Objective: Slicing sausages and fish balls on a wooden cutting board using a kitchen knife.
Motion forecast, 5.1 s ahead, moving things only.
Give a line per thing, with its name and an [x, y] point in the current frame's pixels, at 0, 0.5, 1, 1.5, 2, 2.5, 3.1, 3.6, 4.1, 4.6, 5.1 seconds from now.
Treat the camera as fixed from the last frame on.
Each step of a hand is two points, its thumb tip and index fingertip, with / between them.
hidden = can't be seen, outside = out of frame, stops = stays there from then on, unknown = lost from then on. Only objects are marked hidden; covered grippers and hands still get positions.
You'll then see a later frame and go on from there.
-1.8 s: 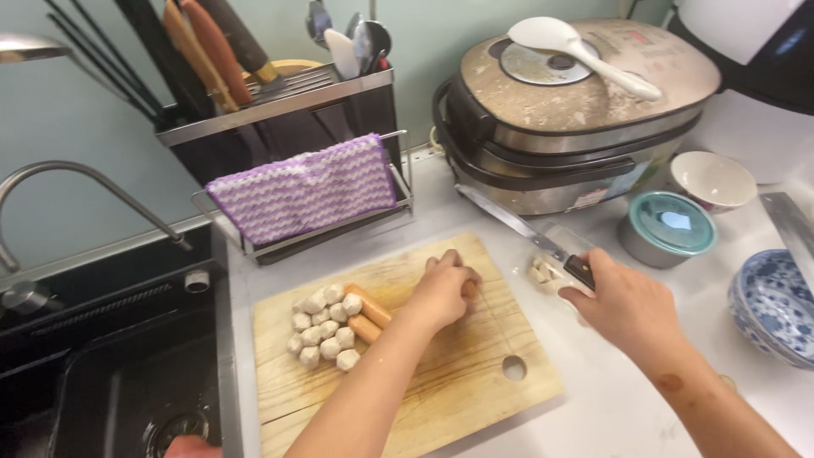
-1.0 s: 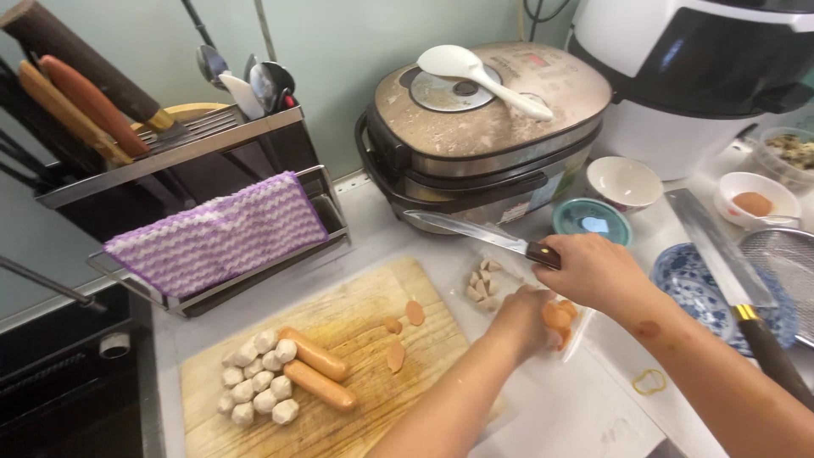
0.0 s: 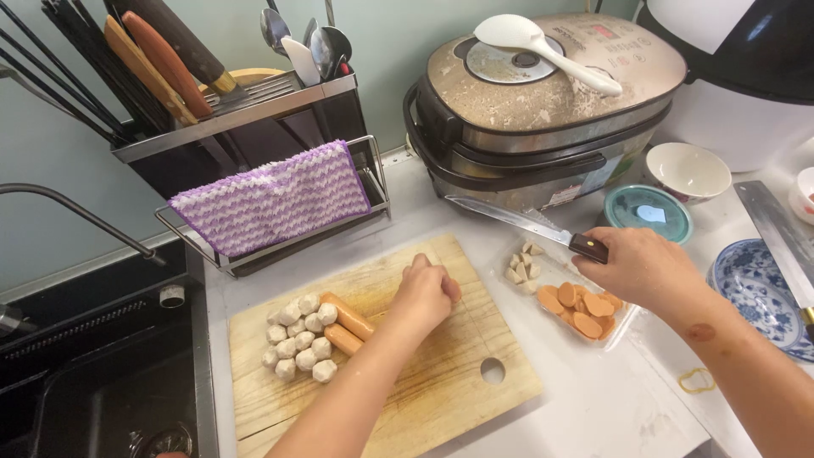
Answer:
kitchen knife with dark wooden handle: [547, 233] [546, 238] [548, 231] [554, 226] [546, 235] [469, 285] [459, 304] [445, 320] [427, 306] [448, 329] [427, 310]
orange sausage: [350, 317] [350, 317] [350, 317] [350, 317] [350, 317] [364, 334] [403, 298] [406, 296] [400, 292] stops
few loose sausage slices: [450, 290] [448, 275] [436, 316] [461, 289] [482, 272] hidden hidden hidden hidden hidden hidden
left hand: [448, 301]/[453, 295] [442, 286]/[447, 282] [431, 329]/[441, 318] [461, 296]/[467, 295] [478, 290]/[493, 281] [351, 339]/[369, 323] [419, 312]/[399, 292] [408, 284]/[397, 289] stops
right hand: [578, 264]/[586, 249] [576, 266]/[586, 248] [579, 262]/[587, 246] [585, 257]/[591, 242] [565, 270]/[584, 238] [496, 316]/[510, 299] [477, 344]/[487, 328] [461, 358]/[475, 349] [444, 344]/[460, 345] [465, 369]/[484, 366] [442, 347]/[459, 345]

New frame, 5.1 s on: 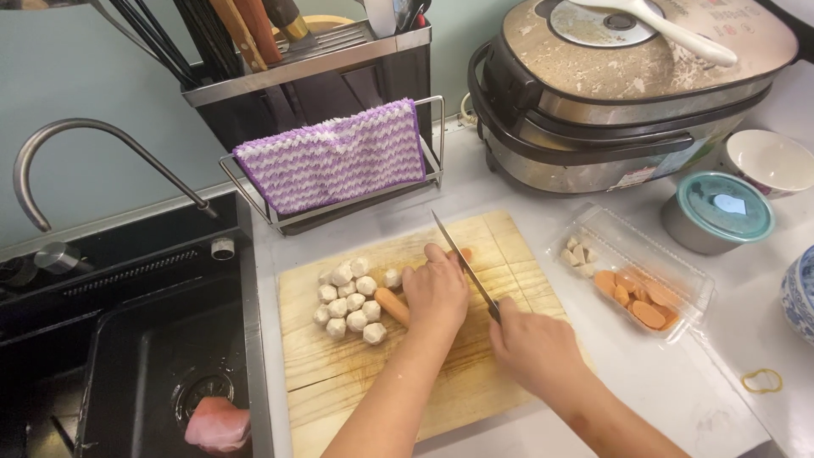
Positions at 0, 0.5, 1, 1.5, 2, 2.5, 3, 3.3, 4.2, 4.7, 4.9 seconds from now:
kitchen knife with dark wooden handle: [478, 284] [496, 302] [474, 282] [492, 304] [472, 282] [487, 308] [491, 300] [483, 295] [487, 299] [473, 295] [497, 323]
right hand: [493, 322]/[510, 322] [513, 341]/[534, 342] [492, 320]/[509, 321] [515, 346]/[535, 349] [492, 321]/[508, 323] [507, 344]/[527, 346] [512, 343]/[534, 348] [503, 334]/[523, 338] [507, 340]/[528, 346] [492, 334]/[509, 336] [516, 363]/[535, 363]

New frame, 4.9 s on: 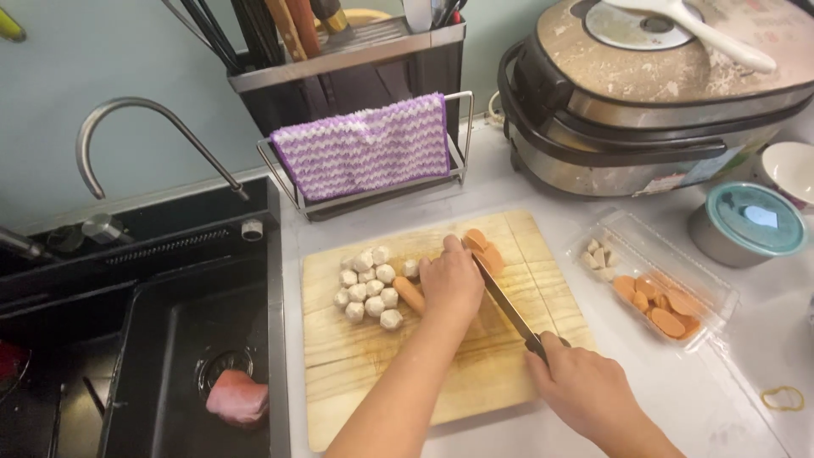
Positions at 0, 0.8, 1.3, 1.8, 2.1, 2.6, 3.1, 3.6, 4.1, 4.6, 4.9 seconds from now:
kitchen knife with dark wooden handle: [513, 316] [501, 296] [498, 300] [501, 301] [491, 292] [503, 309] [493, 298] [510, 313] [496, 302] [522, 337] [506, 315]
orange sausage: hidden [468, 281] [471, 295] [465, 301] stops
left hand: [470, 256]/[459, 256] [479, 285]/[472, 270] [480, 282]/[467, 274] [476, 282]/[461, 284] [476, 282]/[461, 284] [478, 281]/[460, 286] [475, 281]/[458, 288] [478, 280]/[461, 284] [477, 285]/[464, 292] [479, 290]/[459, 291] [474, 285]/[462, 294]
right hand: [530, 355]/[549, 356] [521, 338]/[545, 343] [513, 340]/[532, 341] [524, 344]/[546, 348] [512, 331]/[531, 332] [526, 350]/[548, 353] [510, 333]/[532, 336] [531, 356]/[552, 356] [515, 339]/[536, 344] [543, 379]/[560, 368] [528, 356]/[551, 364]

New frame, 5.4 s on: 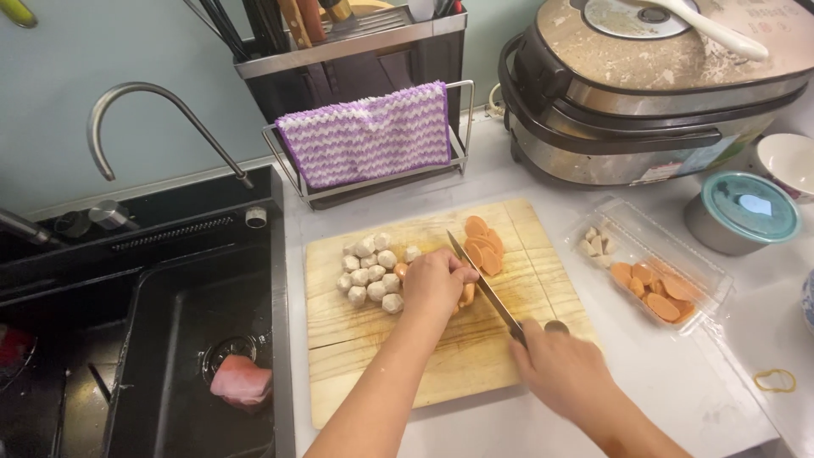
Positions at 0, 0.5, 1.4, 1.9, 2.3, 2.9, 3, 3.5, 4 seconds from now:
kitchen knife with dark wooden handle: [497, 303] [502, 293] [514, 320] [500, 292] [484, 280] [501, 290] [498, 295] [484, 282] [500, 295]
right hand: [514, 342]/[534, 345] [523, 334]/[546, 338] [533, 359]/[556, 357] [522, 334]/[543, 338] [501, 321]/[520, 324] [518, 331]/[541, 338] [518, 337]/[542, 343] [499, 317]/[517, 319] [518, 336]/[541, 341]

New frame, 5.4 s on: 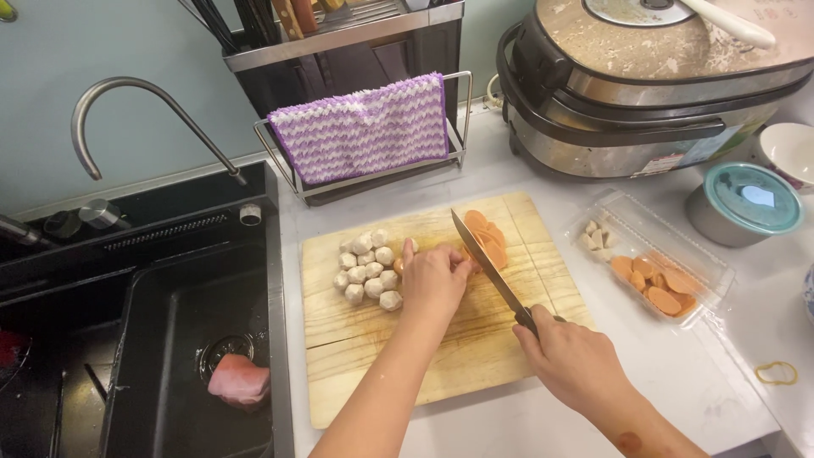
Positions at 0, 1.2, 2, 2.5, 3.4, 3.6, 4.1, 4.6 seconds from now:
kitchen knife with dark wooden handle: [502, 286] [500, 286] [504, 311] [494, 291] [491, 289] [493, 297] [486, 303] [488, 296]
left hand: [472, 262]/[461, 267] [467, 259]/[464, 271] [469, 262]/[460, 270] [461, 261]/[462, 274] [454, 262]/[454, 275] stops
right hand: [519, 329]/[542, 336] [518, 328]/[541, 335] [525, 347]/[544, 346] [514, 333]/[539, 337] [512, 329]/[535, 336] [513, 336]/[537, 344] [506, 345]/[526, 345] [508, 336]/[531, 341]

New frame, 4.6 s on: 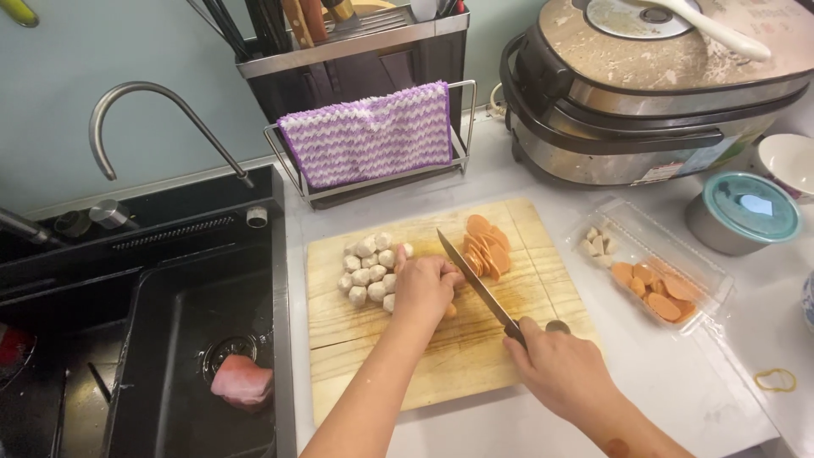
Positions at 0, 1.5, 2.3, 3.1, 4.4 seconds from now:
kitchen knife with dark wooden handle: [490, 300] [502, 318] [548, 264] [547, 283] [547, 283]
second batch of sausage slices: [486, 247] [486, 247] [508, 241] [561, 228] [654, 270]
clear plastic clamshell box: [650, 265] [650, 265] [650, 265] [663, 252] [667, 242]
left hand: [458, 270]/[455, 278] [457, 272]/[451, 278] [542, 261]/[491, 196] [572, 235]/[562, 226] [606, 259]/[606, 252]
right hand: [510, 340]/[532, 345] [525, 357]/[544, 359] [556, 303]/[575, 281] [720, 250]/[732, 230] [669, 268]/[724, 241]

